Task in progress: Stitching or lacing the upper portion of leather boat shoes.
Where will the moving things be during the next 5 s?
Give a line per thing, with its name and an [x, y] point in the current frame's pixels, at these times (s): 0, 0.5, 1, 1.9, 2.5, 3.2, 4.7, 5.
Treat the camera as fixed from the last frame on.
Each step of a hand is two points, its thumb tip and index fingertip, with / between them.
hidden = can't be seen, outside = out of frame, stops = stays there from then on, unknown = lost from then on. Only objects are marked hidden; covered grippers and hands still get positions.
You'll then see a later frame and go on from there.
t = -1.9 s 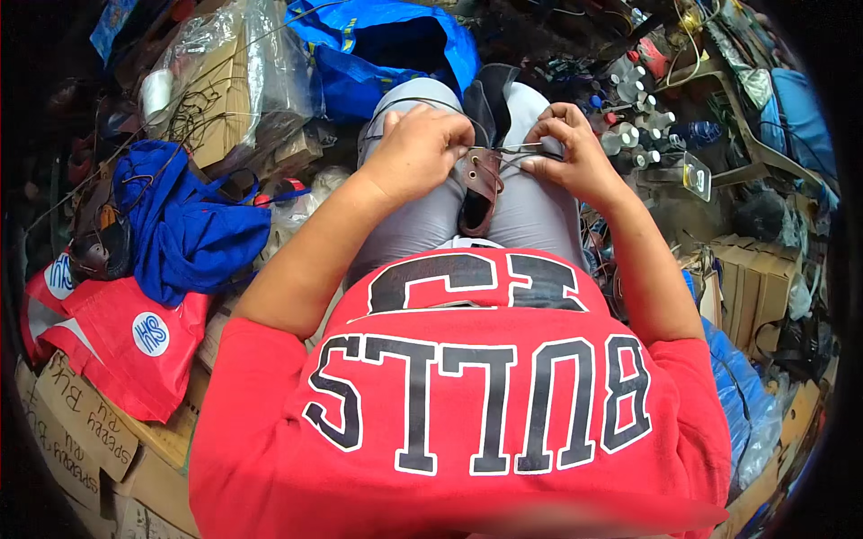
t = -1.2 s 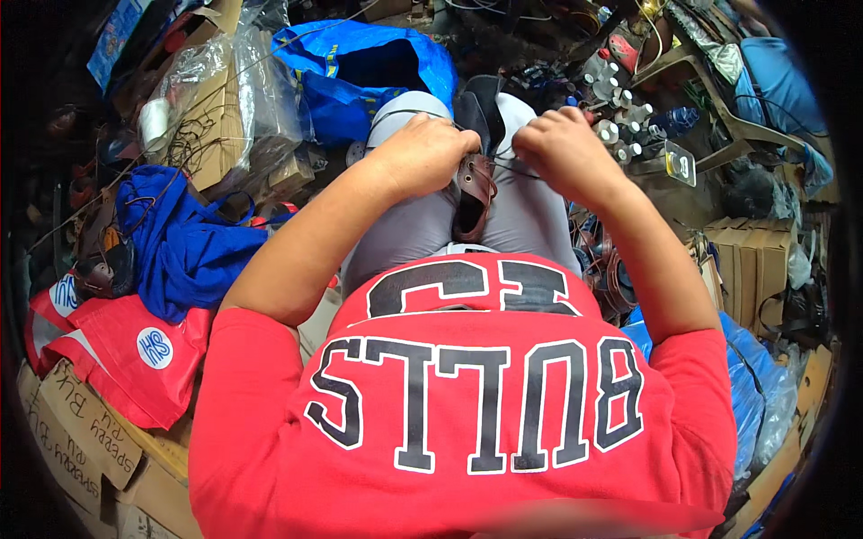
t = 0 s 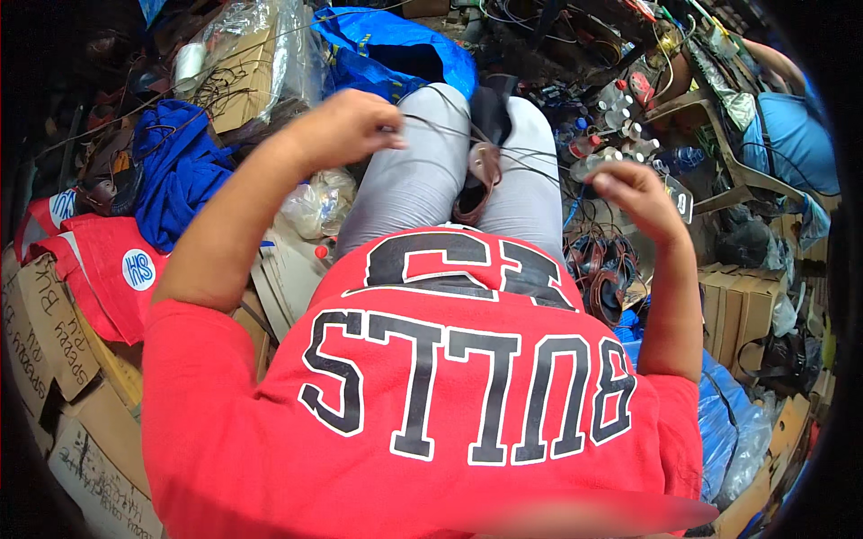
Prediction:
brown leather boat shoe upper: [483, 154] [483, 154] [483, 154] [483, 154] [517, 173] [512, 169] stops
black stitching cord with needles: [519, 155] [525, 162] [521, 167] [549, 189] [551, 193] [541, 183] [538, 184] [555, 187]
left hand: [383, 123]/[379, 119] [169, 22]/[170, 7] [463, 153]/[458, 148] [427, 73]/[434, 56] [522, 169]/[529, 160] [522, 170]/[520, 164] [511, 164]/[529, 166] [511, 163]/[524, 160]
right hand: [611, 179]/[600, 180] [716, 318]/[717, 310] [540, 180]/[545, 183] [649, 263]/[646, 252] [580, 195]/[580, 186] [552, 188]/[549, 179] [562, 189]/[546, 184] [700, 141]/[691, 120]

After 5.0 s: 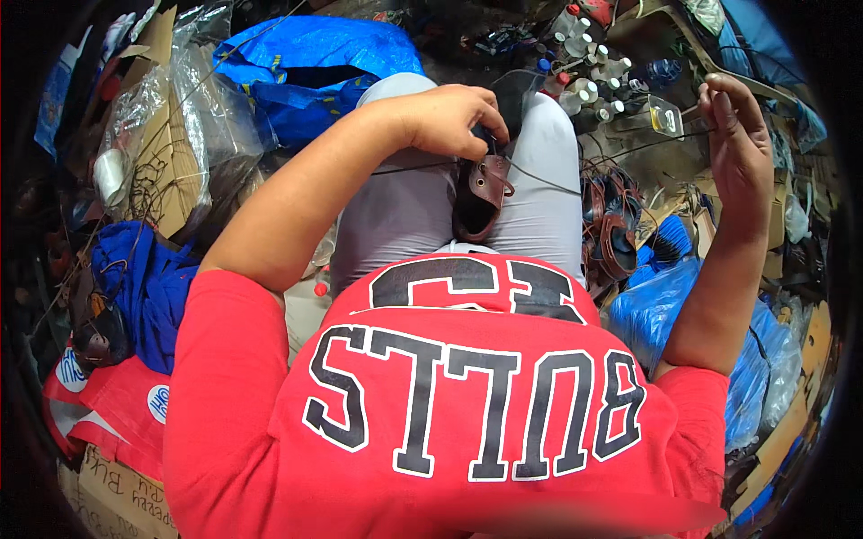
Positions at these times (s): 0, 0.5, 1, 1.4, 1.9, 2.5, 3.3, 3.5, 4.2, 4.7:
brown leather boat shoe upper: [485, 167] [482, 168] [485, 166] [487, 166] [482, 167] [487, 166] [487, 166] [487, 166] [527, 169] [492, 178]
black stitching cord with needles: [539, 179] [516, 160] [515, 163] [517, 168] [430, 165] [516, 155] [526, 149] [532, 158] [552, 185] [546, 183]
left hand: [479, 154]/[492, 144] [498, 154]/[489, 148] [494, 155]/[499, 153] [489, 162]/[504, 158] [495, 127]/[508, 123] [412, 159]/[405, 152] [321, 69]/[329, 107] [367, 131]/[351, 111] [495, 227]/[509, 184] [495, 127]/[479, 108]
right hand: [698, 91]/[683, 66] [531, 163]/[526, 154] [530, 170]/[525, 162] [539, 173]/[524, 166] [526, 154]/[520, 153] [538, 170]/[546, 167] [621, 171]/[601, 179] [624, 180]/[629, 154] [554, 154]/[565, 144] [517, 157]/[526, 151]

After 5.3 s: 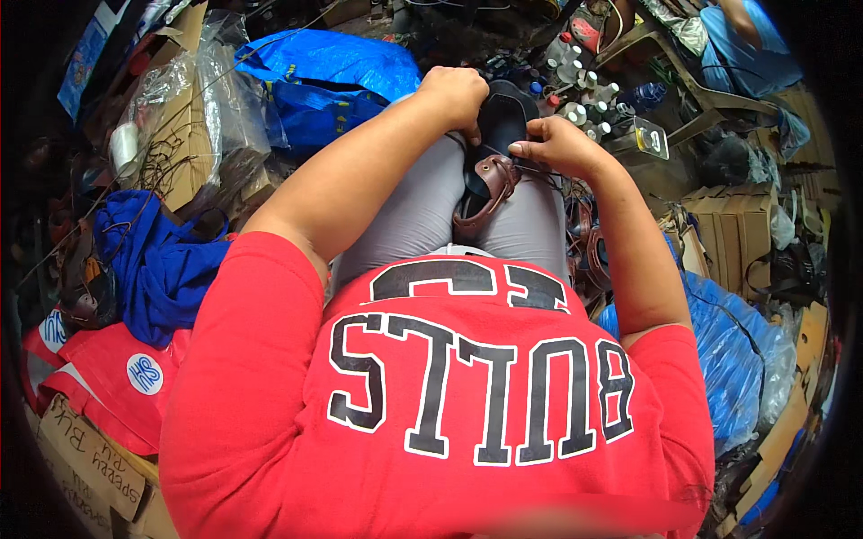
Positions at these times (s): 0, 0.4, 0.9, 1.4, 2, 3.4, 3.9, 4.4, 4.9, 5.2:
black stitching cord with needles: [538, 174] [520, 162] [536, 165] [524, 165] [522, 166] [442, 122] [478, 143] [491, 151] stops
left hand: [469, 137]/[469, 105] [508, 146]/[515, 120] [509, 150]/[515, 128] [505, 139]/[512, 134] [492, 145]/[513, 136] [323, 54]/[320, 50] [437, 135]/[456, 126] [458, 145]/[472, 144] [461, 151]/[476, 150] [468, 143]/[481, 143]
right hand: [511, 149]/[527, 152] [527, 169]/[527, 160] [578, 176]/[578, 172] [546, 168]/[533, 155] [541, 168]/[523, 151] [522, 183]/[505, 159] [528, 179]/[508, 158] [541, 162]/[510, 152] stops

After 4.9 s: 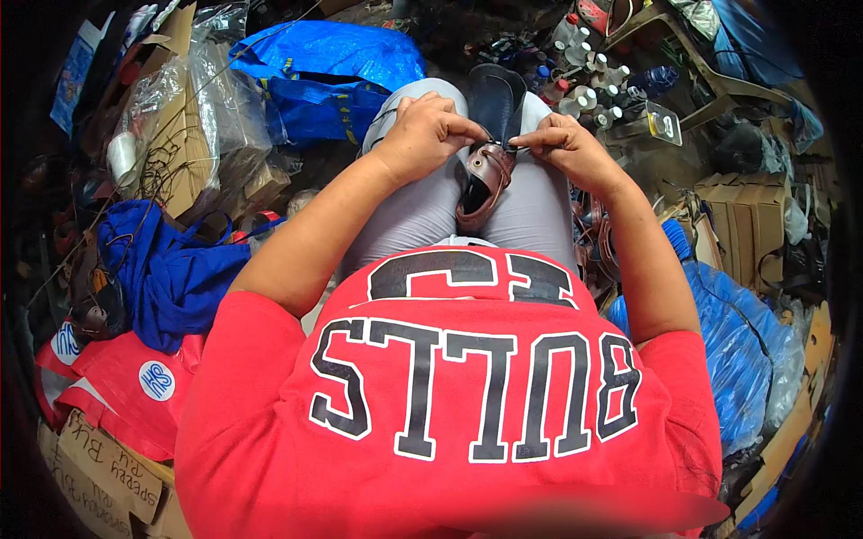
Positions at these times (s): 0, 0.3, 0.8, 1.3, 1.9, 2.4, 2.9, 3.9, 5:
black stitching cord with needles: [500, 143] [504, 142] [506, 145] [507, 146] [512, 145] [536, 179] [495, 142] [527, 153] [531, 149]
left hand: [465, 143]/[481, 142] [472, 134]/[485, 134] [473, 146]/[485, 144] [476, 147]/[483, 136] [463, 137]/[466, 127] [478, 140]/[482, 137] [460, 141]/[467, 138] [144, 130]/[142, 117] [204, 117]/[210, 124]
right hand: [552, 157]/[514, 144] [546, 154]/[511, 141] [541, 161]/[517, 141] [517, 156]/[514, 140] [529, 153]/[534, 149] [581, 149]/[582, 150] [525, 147]/[518, 145] [681, 197]/[676, 183] [661, 199]/[662, 203]

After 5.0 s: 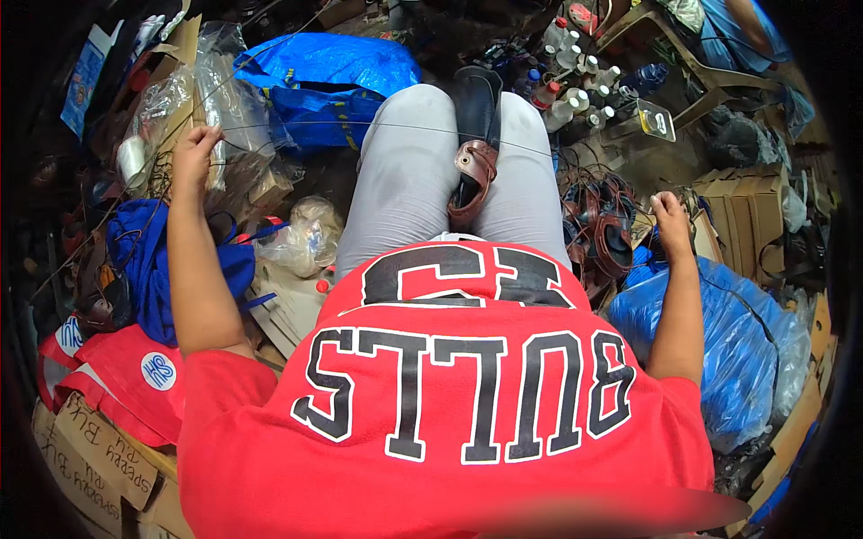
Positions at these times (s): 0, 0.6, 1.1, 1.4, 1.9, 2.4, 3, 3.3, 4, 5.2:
black stitching cord with needles: [520, 147] [515, 138] [511, 143] [509, 144] [507, 148] [502, 154] [503, 146] [512, 143] [525, 146] [525, 148]
left hand: [213, 123]/[218, 130] [490, 136]/[497, 105] [489, 140]/[487, 127] [493, 138]/[485, 126] [495, 135]/[491, 126] [485, 138]/[499, 134] [485, 131]/[498, 122] [471, 126]/[480, 80] [502, 172]/[476, 140] [323, 78]/[340, 99]
right hand: [655, 193]/[656, 198] [530, 138]/[522, 129] [525, 144]/[516, 137] [525, 141]/[517, 134] [513, 153]/[511, 146] [522, 157]/[504, 149] [511, 145]/[506, 142] [519, 132]/[514, 126] [555, 92]/[553, 100] [590, 166]/[579, 167]

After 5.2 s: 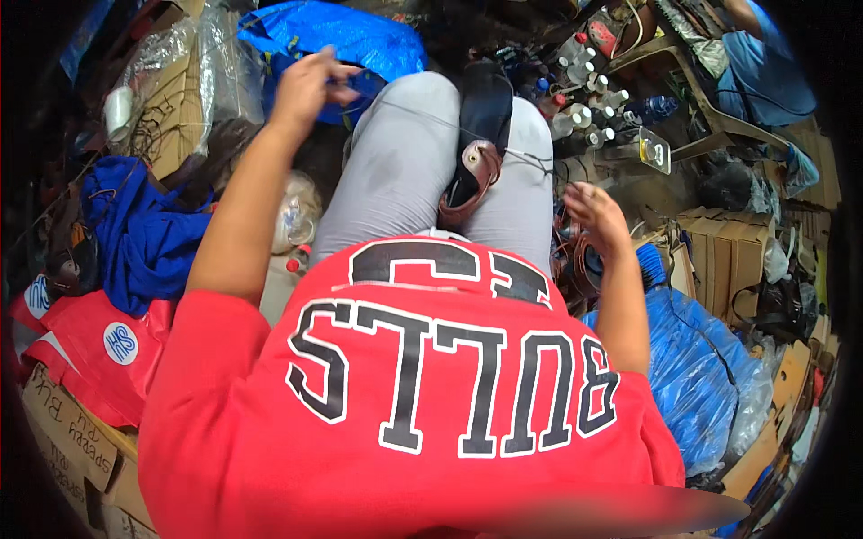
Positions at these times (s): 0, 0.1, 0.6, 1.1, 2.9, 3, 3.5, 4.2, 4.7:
brown leather boat shoe upper: [480, 146] [480, 146] [498, 147] [492, 165] [481, 163] stops
black stitching cord with needles: [526, 158] [531, 158] [538, 180] [538, 181] [515, 168] [516, 169] [516, 166] [480, 132] [496, 154]
left hand: [330, 48]/[343, 73] [330, 63]/[330, 65] [469, 223]/[492, 169] [496, 151]/[493, 131] [504, 142]/[516, 138] [500, 145]/[515, 141] [493, 147]/[519, 140] [441, 112]/[469, 109] [463, 143]/[481, 141]
right hand: [586, 186]/[574, 185] [596, 215]/[604, 193] [523, 140]/[548, 111] [515, 148]/[528, 152] [530, 176]/[522, 164] [533, 181]/[523, 165] [531, 175]/[520, 163] [523, 182]/[514, 163] [539, 181]/[513, 160]

